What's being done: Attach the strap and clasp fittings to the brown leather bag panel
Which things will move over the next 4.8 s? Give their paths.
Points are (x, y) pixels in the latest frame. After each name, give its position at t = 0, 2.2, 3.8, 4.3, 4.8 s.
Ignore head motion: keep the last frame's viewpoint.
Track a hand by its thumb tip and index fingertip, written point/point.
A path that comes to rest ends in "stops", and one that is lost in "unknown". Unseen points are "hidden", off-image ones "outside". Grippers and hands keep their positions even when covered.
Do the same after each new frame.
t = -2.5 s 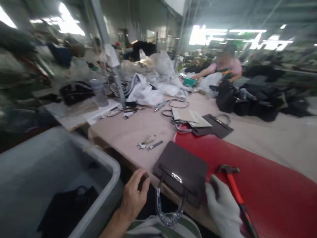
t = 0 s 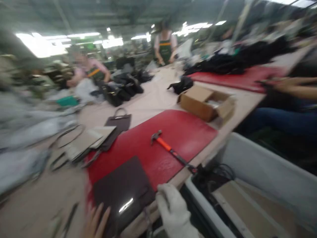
brown leather bag panel with handle: (124, 193) (126, 188) (124, 191) (122, 192) (117, 196)
two-pronged punch with white wrapped grip: (55, 225) (57, 224) (97, 214) (100, 218) (103, 210)
left hand: (124, 212)/(125, 192) outside (73, 234)/(85, 222) outside/(90, 225) (88, 224)/(94, 218)
right hand: (162, 197)/(159, 188) (123, 220)/(124, 215) (110, 235)/(117, 214) (107, 235)/(114, 224) (102, 236)/outside

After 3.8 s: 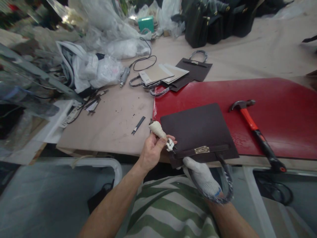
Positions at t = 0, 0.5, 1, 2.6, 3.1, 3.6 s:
brown leather bag panel with handle: (198, 136) (194, 135) (189, 135) hidden (190, 128) (192, 125)
two-pronged punch with white wrapped grip: (161, 134) (162, 137) (161, 134) hidden (171, 139) (169, 137)
left hand: (168, 136)/(166, 134) (170, 140)/(171, 139) (169, 137)/(168, 136) unknown
right hand: (184, 156)/(184, 146) (180, 153)/(178, 150) (177, 151)/(177, 161) unknown

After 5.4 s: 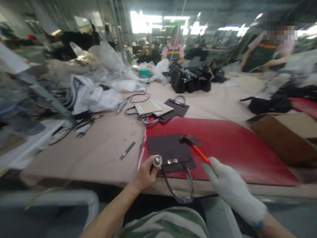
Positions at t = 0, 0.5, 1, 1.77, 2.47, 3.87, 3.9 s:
brown leather bag panel with handle: (169, 152) (169, 157) (168, 162) (170, 161) (163, 164) stops
claw hammer with orange and black handle: (209, 163) (216, 166) stops
two-pronged punch with white wrapped grip: (158, 162) (155, 157) (153, 153) (163, 160) (169, 161) stops

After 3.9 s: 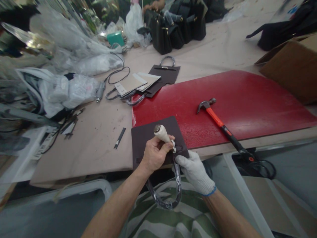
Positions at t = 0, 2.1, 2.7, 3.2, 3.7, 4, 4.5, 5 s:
brown leather bag panel with handle: (158, 141) (155, 138) (155, 138) (155, 138) (155, 138) (155, 139) (156, 137) (153, 137)
claw hammer with orange and black handle: (222, 126) hidden outside (228, 153) (214, 127) (217, 128) stops
two-pronged punch with white wrapped grip: (164, 137) hidden (176, 140) (179, 141) (177, 140) (155, 130) (108, 136) (106, 138)

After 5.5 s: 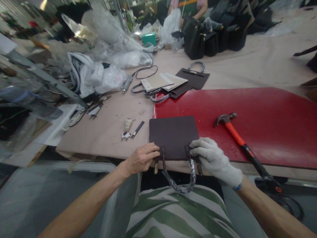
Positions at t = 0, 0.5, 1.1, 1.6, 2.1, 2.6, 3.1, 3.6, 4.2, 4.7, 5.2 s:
brown leather bag panel with handle: (174, 138) (176, 134) (177, 130) (180, 131) (180, 131) (180, 131) (180, 131) (181, 136) stops
flat dark metal chisel punch: (138, 130) (138, 130) (138, 130) (139, 127) (136, 124) (169, 133) (167, 139) stops
left hand: (151, 155)/(160, 156) (159, 157)/(168, 147) (160, 154)/(169, 143) (138, 128)/(137, 127) (140, 124)/(137, 124) (174, 134)/(168, 130) (172, 140)/(166, 136) (173, 138)/(166, 135) (173, 137)/(165, 135) (173, 139)/(165, 137) (172, 141)/(165, 138)
right hand: (202, 152)/(192, 154) (188, 155)/(187, 142) (189, 150)/(188, 138) (188, 147)/(188, 136) (189, 152)/(187, 138) (194, 156)/(188, 141) (211, 170)/(210, 167) (187, 161)/(179, 166) (176, 157)/(174, 168) (178, 158)/(176, 170) (176, 157)/(173, 170)

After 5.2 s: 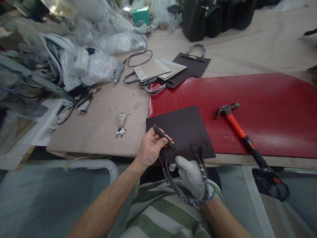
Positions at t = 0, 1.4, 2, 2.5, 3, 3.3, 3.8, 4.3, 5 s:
brown leather bag panel with handle: (179, 134) (178, 132) (178, 130) (178, 131) (176, 131) stops
claw hammer with orange and black handle: (244, 137) (244, 137) (244, 137) (244, 137) (245, 137) (248, 138) (250, 165) (245, 164) (239, 138)
flat dark metal chisel punch: (164, 138) (170, 135) (170, 135) (175, 142) (178, 141) (180, 143) (179, 142) (179, 140) (174, 143)
left hand: (170, 138)/(162, 134) (172, 140)/(172, 137) (172, 139)/(172, 137) (176, 144)/(178, 141) (177, 145)/(179, 141) (178, 146)/(180, 142) (177, 145)/(180, 142) (177, 145)/(180, 142) (175, 145)/(177, 143)
right hand: (175, 154)/(172, 167) (174, 148)/(172, 162) (177, 148)/(173, 157) (181, 163)/(178, 163) (237, 139)/(246, 130) (244, 136)/(241, 135) (246, 170)/(238, 171) (236, 171)/(230, 167) (192, 148)/(194, 135)

